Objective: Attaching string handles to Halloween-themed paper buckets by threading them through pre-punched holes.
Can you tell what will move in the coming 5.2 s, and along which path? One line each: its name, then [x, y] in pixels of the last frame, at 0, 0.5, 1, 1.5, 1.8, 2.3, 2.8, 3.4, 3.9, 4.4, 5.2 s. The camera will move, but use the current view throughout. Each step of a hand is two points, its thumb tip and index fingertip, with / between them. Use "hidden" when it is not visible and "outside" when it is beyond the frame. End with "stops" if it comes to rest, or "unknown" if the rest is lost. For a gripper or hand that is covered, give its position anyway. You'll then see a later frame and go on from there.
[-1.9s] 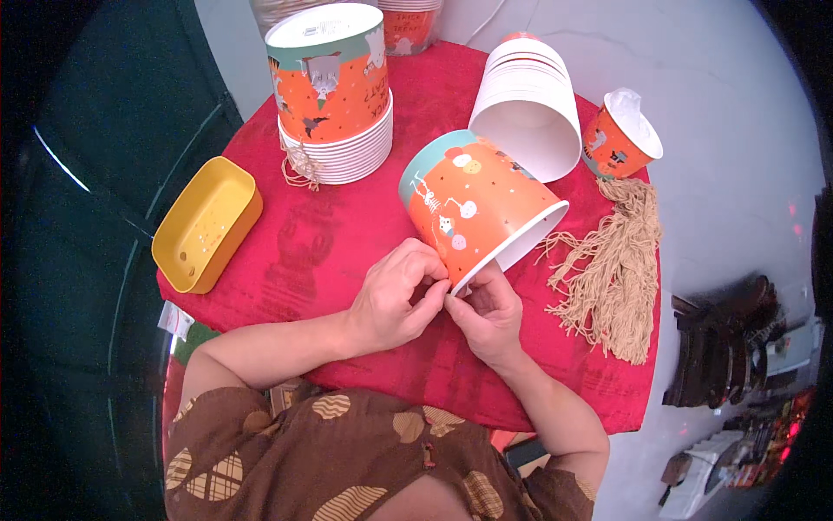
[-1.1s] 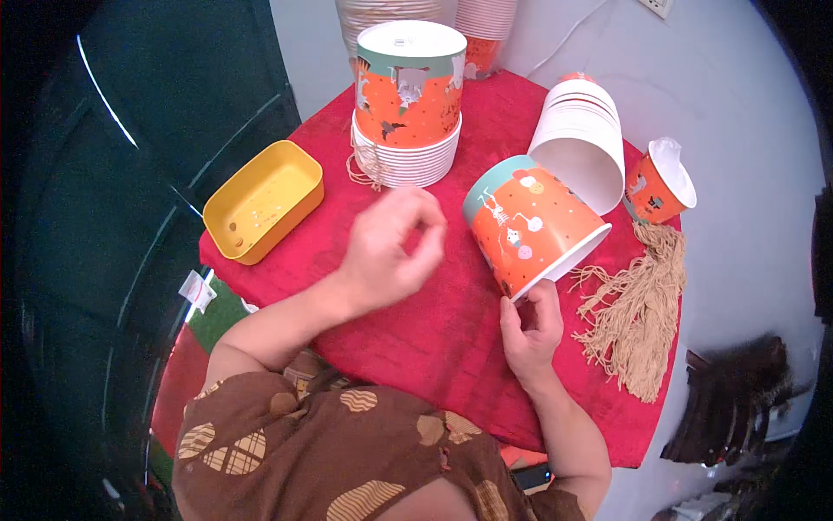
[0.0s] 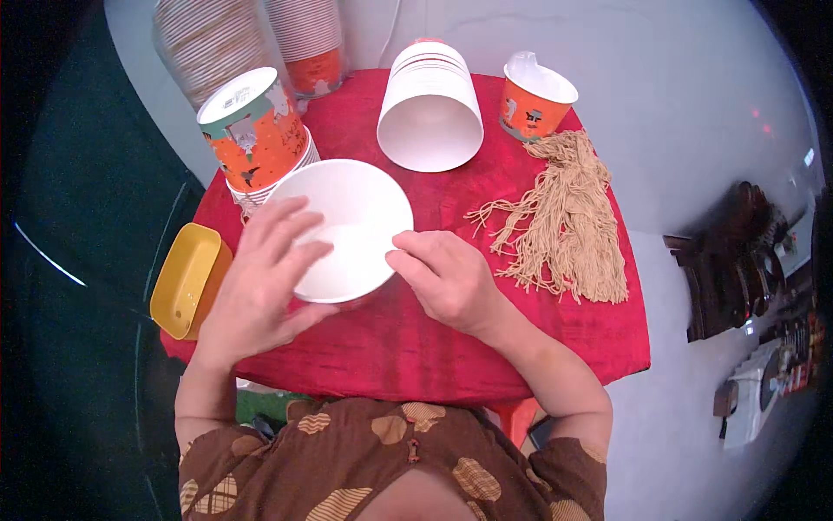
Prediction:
orange Halloween paper bucket: [341, 231] [354, 193] [346, 181] [346, 181] [346, 181] [346, 181] [346, 181] [363, 188] [371, 168] stops
tan twine string: hidden hidden [479, 217] [435, 245] [410, 223] [411, 202] [402, 208] [441, 179] [443, 179] [439, 184] [433, 180]
left hand: [320, 299]/[319, 247] [354, 237]/[353, 226] [355, 232]/[345, 204] [348, 225]/[343, 214] [371, 234]/[385, 207] [399, 211]/[388, 200] [385, 199]/[381, 205] [374, 222]/[359, 215] [370, 192]/[363, 189] [370, 201]/[370, 196] [373, 215]/[372, 201]
right hand: [411, 266]/[399, 250] [495, 219]/[492, 212] [482, 226]/[481, 223] [447, 241]/[451, 237] [423, 227]/[427, 225] [423, 208]/[430, 204] [416, 214]/[423, 218] [453, 189]/[459, 195] [456, 193]/[466, 202] [452, 197]/[459, 206] [437, 189]/[444, 185]

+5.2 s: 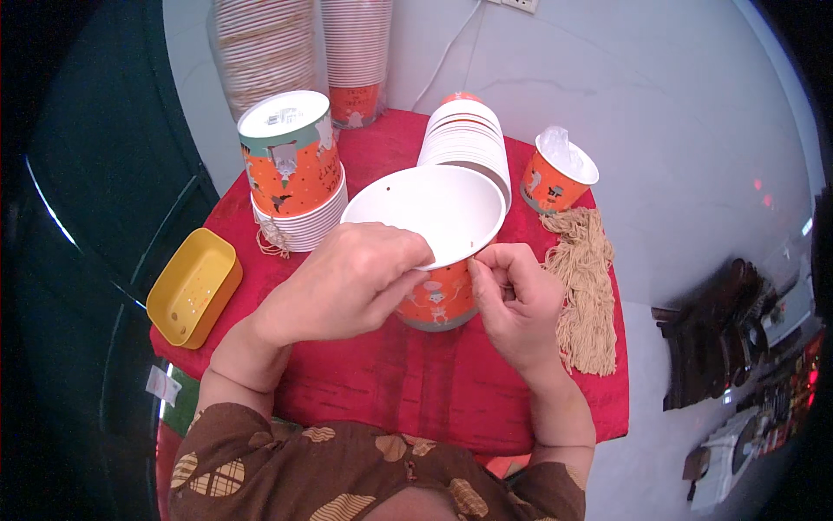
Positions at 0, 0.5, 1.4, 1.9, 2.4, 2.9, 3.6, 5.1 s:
orange Halloween paper bucket: [429, 242] [419, 218] [384, 228] [407, 251] [414, 237] [413, 233] [406, 238] [408, 239]
tan twine string: [472, 255] [452, 268] [429, 279] [439, 278] [447, 277] [453, 277] [445, 300] [406, 390]
left hand: [413, 279]/[416, 267] [405, 284]/[409, 276] [408, 283]/[402, 281] [429, 321]/[426, 313] [425, 303]/[421, 299] [438, 284]/[430, 289] [435, 303]/[435, 292] [434, 298]/[432, 295]
right hand: [474, 263]/[482, 262] [458, 273]/[468, 256] [436, 289]/[435, 272] [458, 308]/[447, 297] [456, 295]/[437, 278] [459, 276]/[455, 272] [449, 316]/[459, 316] [446, 300]/[448, 289]

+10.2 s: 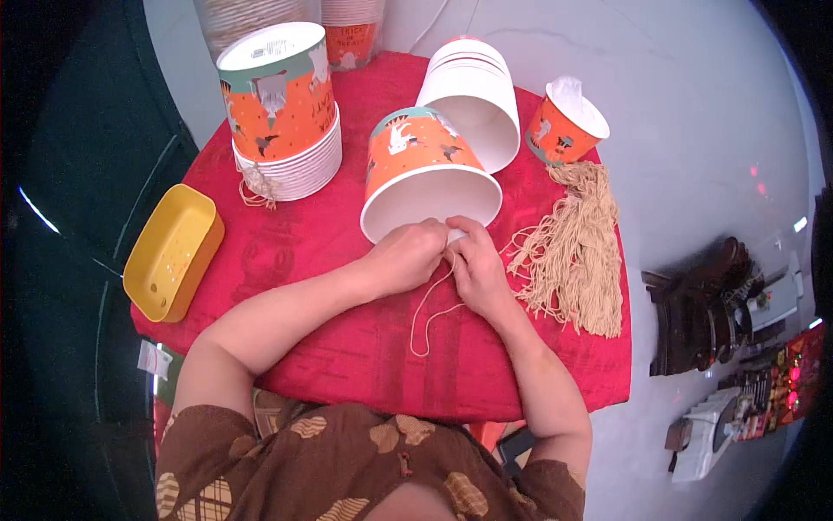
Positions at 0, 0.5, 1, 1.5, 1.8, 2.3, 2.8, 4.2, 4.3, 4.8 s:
left hand: [437, 251]/[435, 246] [437, 243]/[436, 245] [446, 243]/[444, 245] [448, 231]/[445, 242] [448, 230]/[448, 242] [439, 249]/[438, 244] [437, 248]/[436, 245] stops
right hand: [451, 252]/[452, 250] [475, 242]/[476, 236] [461, 248]/[465, 241] [450, 251]/[457, 248] [454, 248]/[456, 248] [454, 247]/[457, 247] [451, 248]/[457, 245] [450, 248]/[455, 251] stops

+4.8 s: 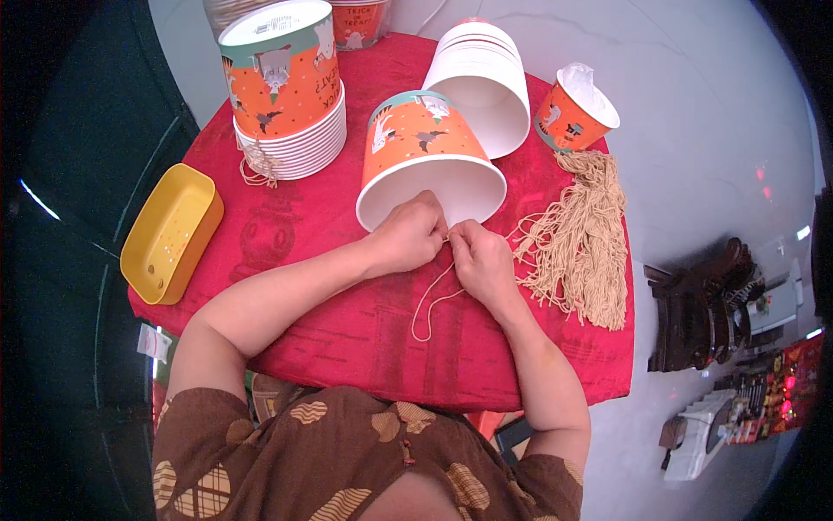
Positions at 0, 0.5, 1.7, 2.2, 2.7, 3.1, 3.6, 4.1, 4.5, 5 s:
orange Halloween paper bucket: [428, 160] [429, 161] [425, 160] [422, 160] [420, 163] [419, 164] [416, 161] [420, 163] [447, 195] [461, 200]
tan twine string: [420, 339] [421, 338] [420, 337] [419, 336] [418, 335] [417, 337] [418, 335] [421, 331] [469, 284] [458, 310]
left hand: [435, 234]/[436, 236] [432, 230]/[433, 231] [433, 239]/[429, 239] [431, 230]/[425, 232] [426, 228]/[431, 218] [435, 243]/[432, 232] [435, 233]/[428, 229] [438, 233]/[431, 232] [461, 325]/[422, 299] [415, 226]/[374, 229]
right hand: [455, 235]/[457, 236] [456, 232]/[458, 236] [463, 240]/[463, 235] [464, 242]/[466, 243] [466, 242]/[464, 242] [463, 246]/[462, 243] [466, 237]/[462, 231] [464, 224]/[466, 227] [524, 211]/[529, 204] [531, 211]/[540, 201]

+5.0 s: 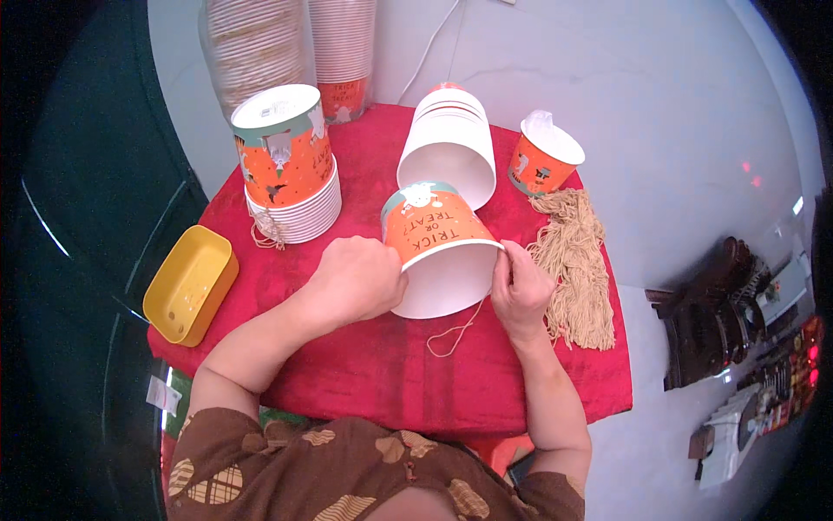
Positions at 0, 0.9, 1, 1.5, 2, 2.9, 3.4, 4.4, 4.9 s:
orange Halloween paper bucket: [440, 249] [407, 122] [399, 124] [412, 157] [414, 168] [410, 164] [434, 193] [440, 204] [441, 203]
tan twine string: [446, 344] [438, 222] [423, 234] [428, 281] [428, 288] [420, 284] [417, 309] stops
left hand: [403, 275]/[369, 280] [367, 166]/[387, 182] [374, 171]/[396, 180] [402, 203]/[429, 222] [401, 215]/[424, 227] [391, 207]/[428, 238] [406, 236]/[454, 271] [405, 240]/[412, 306] [408, 241]/[412, 309]
right hand: [502, 251]/[508, 240] [451, 278]/[451, 271] [444, 283]/[445, 277] [473, 259]/[464, 248] [486, 253]/[474, 242] [484, 261]/[485, 260] [472, 286]/[482, 288] [467, 288]/[474, 292] [465, 287]/[474, 291]

